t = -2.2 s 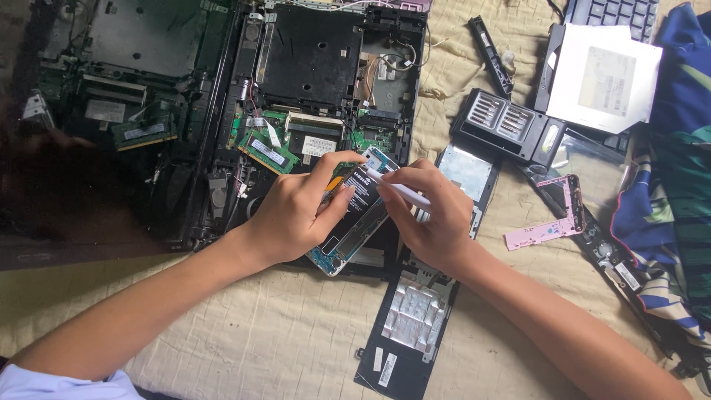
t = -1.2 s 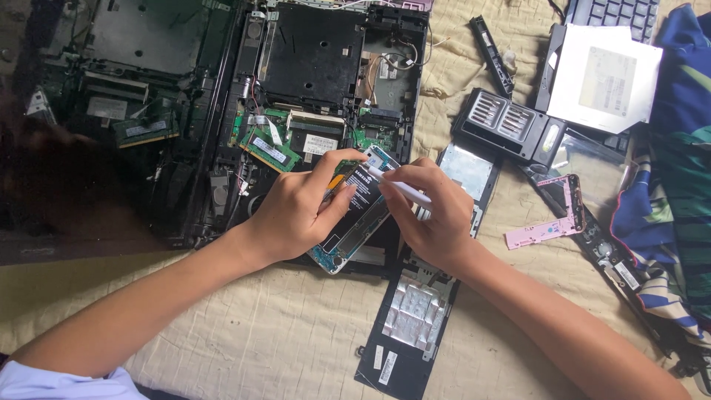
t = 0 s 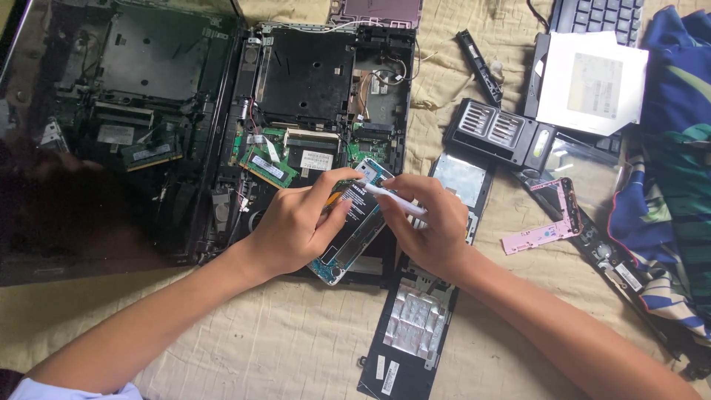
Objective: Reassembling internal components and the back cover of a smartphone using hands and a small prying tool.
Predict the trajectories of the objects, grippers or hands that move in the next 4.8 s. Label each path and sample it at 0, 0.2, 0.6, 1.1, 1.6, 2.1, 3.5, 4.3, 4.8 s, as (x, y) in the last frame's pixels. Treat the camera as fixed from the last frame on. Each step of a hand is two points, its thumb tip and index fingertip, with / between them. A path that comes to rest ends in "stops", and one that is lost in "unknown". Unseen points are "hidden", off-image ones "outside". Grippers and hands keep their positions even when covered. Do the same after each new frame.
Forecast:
right hand: (384, 196)/(385, 181) (381, 198)/(382, 188) (391, 194)/(385, 189) (383, 198)/(380, 193) (391, 194)/(382, 190) (388, 196)/(384, 187) (393, 196)/(376, 189) (386, 196)/(366, 183) (385, 196)/(365, 183)

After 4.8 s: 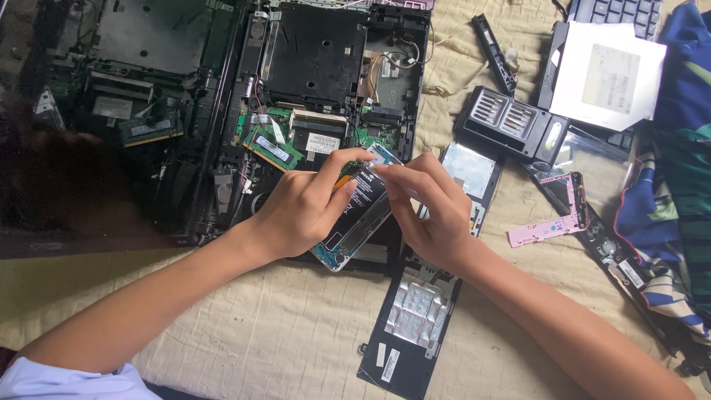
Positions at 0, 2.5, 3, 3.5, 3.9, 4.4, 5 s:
opened Samsung smartphone: (357, 208) (349, 195) (346, 201) (357, 201) (358, 206) stops
small white prying tool: (405, 187) hidden hidden hidden (611, 170) (574, 193) (504, 236)
pink L-shaped lower phone frame: (558, 217) (558, 217) (558, 217) (558, 217) (555, 217) (575, 165) (408, 145)
left hand: (350, 182)/(367, 159) (362, 241)/(360, 170) (312, 180)/(296, 138) (365, 273)/(385, 226) (353, 228)/(362, 192) (335, 202)/(344, 195) (342, 165)/(362, 198)

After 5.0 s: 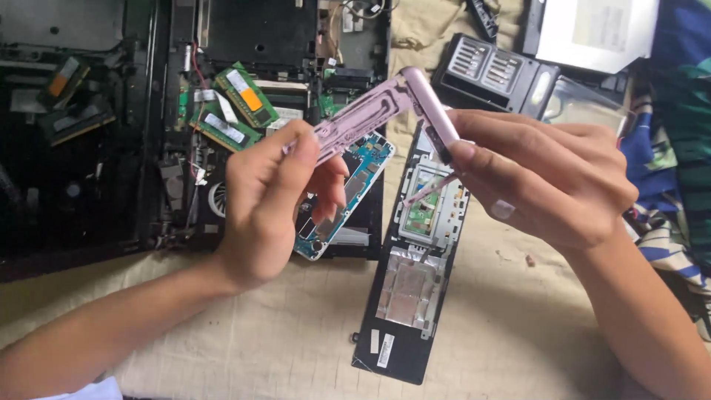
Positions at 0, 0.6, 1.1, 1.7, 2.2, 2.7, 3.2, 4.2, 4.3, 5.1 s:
opened Samsung smartphone: (339, 191) (339, 191) (327, 190) (344, 166) (328, 127) (328, 113) (332, 111) (344, 74) (342, 73) (335, 76)
small white prying tool: (502, 209) (543, 225) (573, 237) (461, 271) (561, 285) hidden hidden (449, 186) (472, 168) (445, 162)
pink L-shaped lower phone frame: (383, 111) (432, 172) (474, 165) (409, 232) (488, 150) (357, 151) (371, 141) (379, 122) (380, 121) (384, 125)
left hand: (306, 144)/(337, 179) (338, 155)/(351, 213) (335, 178)/(316, 132) (364, 212)/(326, 151) (304, 107)/(313, 111) (325, 130)/(312, 61) (346, 169)/(305, 49) (360, 162)/(327, 65) (360, 163)/(329, 68) (379, 173)/(353, 116)
right hand: (451, 161)/(452, 153) (475, 239)/(479, 199) (525, 172)/(513, 152) (437, 247)/(436, 239) (526, 195)/(534, 167) (371, 175)/(375, 187) (374, 173)/(372, 166) (412, 152)/(413, 158) (440, 136)/(424, 147) (408, 142)/(407, 158)

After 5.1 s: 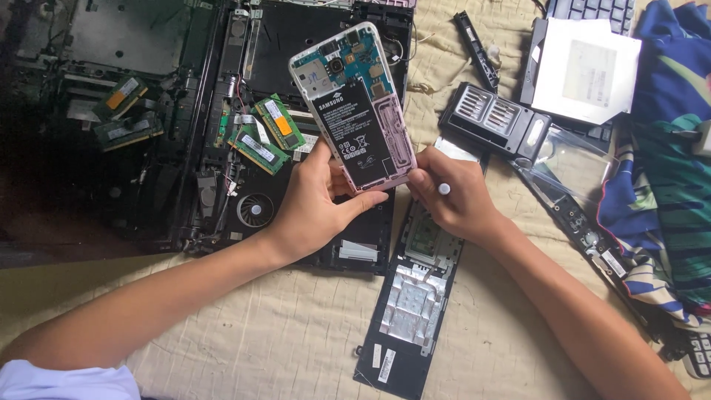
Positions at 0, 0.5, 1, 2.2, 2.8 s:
opened Samsung smartphone: (352, 109) (367, 132) (356, 170) (400, 119) (382, 126)
small white prying tool: (443, 189) (427, 202) (422, 208) (441, 181) (437, 192)
pink L-shaped lower phone frame: (391, 153) (398, 173) (393, 191) (417, 165) (408, 172)
left hand: (385, 193)/(366, 143) (384, 198)/(374, 171) (373, 200)/(371, 198) (377, 201)/(378, 213) (365, 180)/(366, 221)
right hand: (412, 169)/(409, 183) (384, 203)/(395, 212) (387, 209)/(393, 217) (405, 177)/(411, 201) (398, 191)/(414, 221)

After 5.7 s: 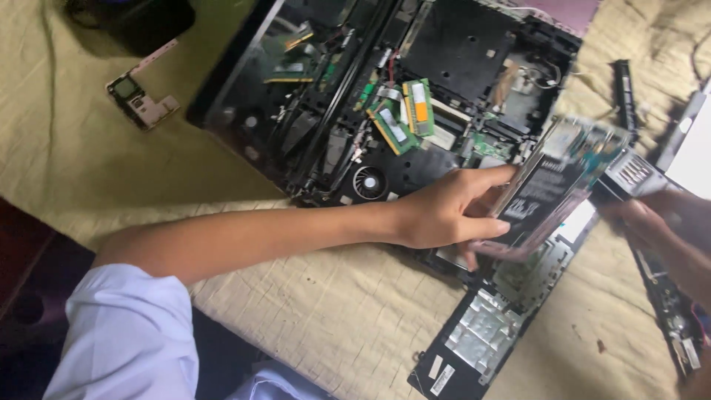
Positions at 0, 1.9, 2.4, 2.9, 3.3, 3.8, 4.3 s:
opened Samsung smartphone: (544, 189) (516, 219) (517, 227) (512, 228) (509, 225) (520, 223) (526, 226)
small white prying tool: hidden (599, 194) (592, 192) (585, 197) (580, 202) (574, 207) (572, 201)
pink L-shaped lower phone frame: (539, 232) (520, 257) (521, 263) (519, 260) (517, 260) (523, 264) (530, 261)
pink upper phone frame with camera cutout: (144, 94) hidden (524, 224) (541, 200) (536, 179) (570, 182) (572, 174)
right hand: (630, 210)/(603, 217) (564, 181)/(562, 164) (556, 192)/(548, 181) (561, 180)/(553, 173) (543, 187)/(541, 170) (528, 207)/(556, 158) (539, 191)/(549, 167)

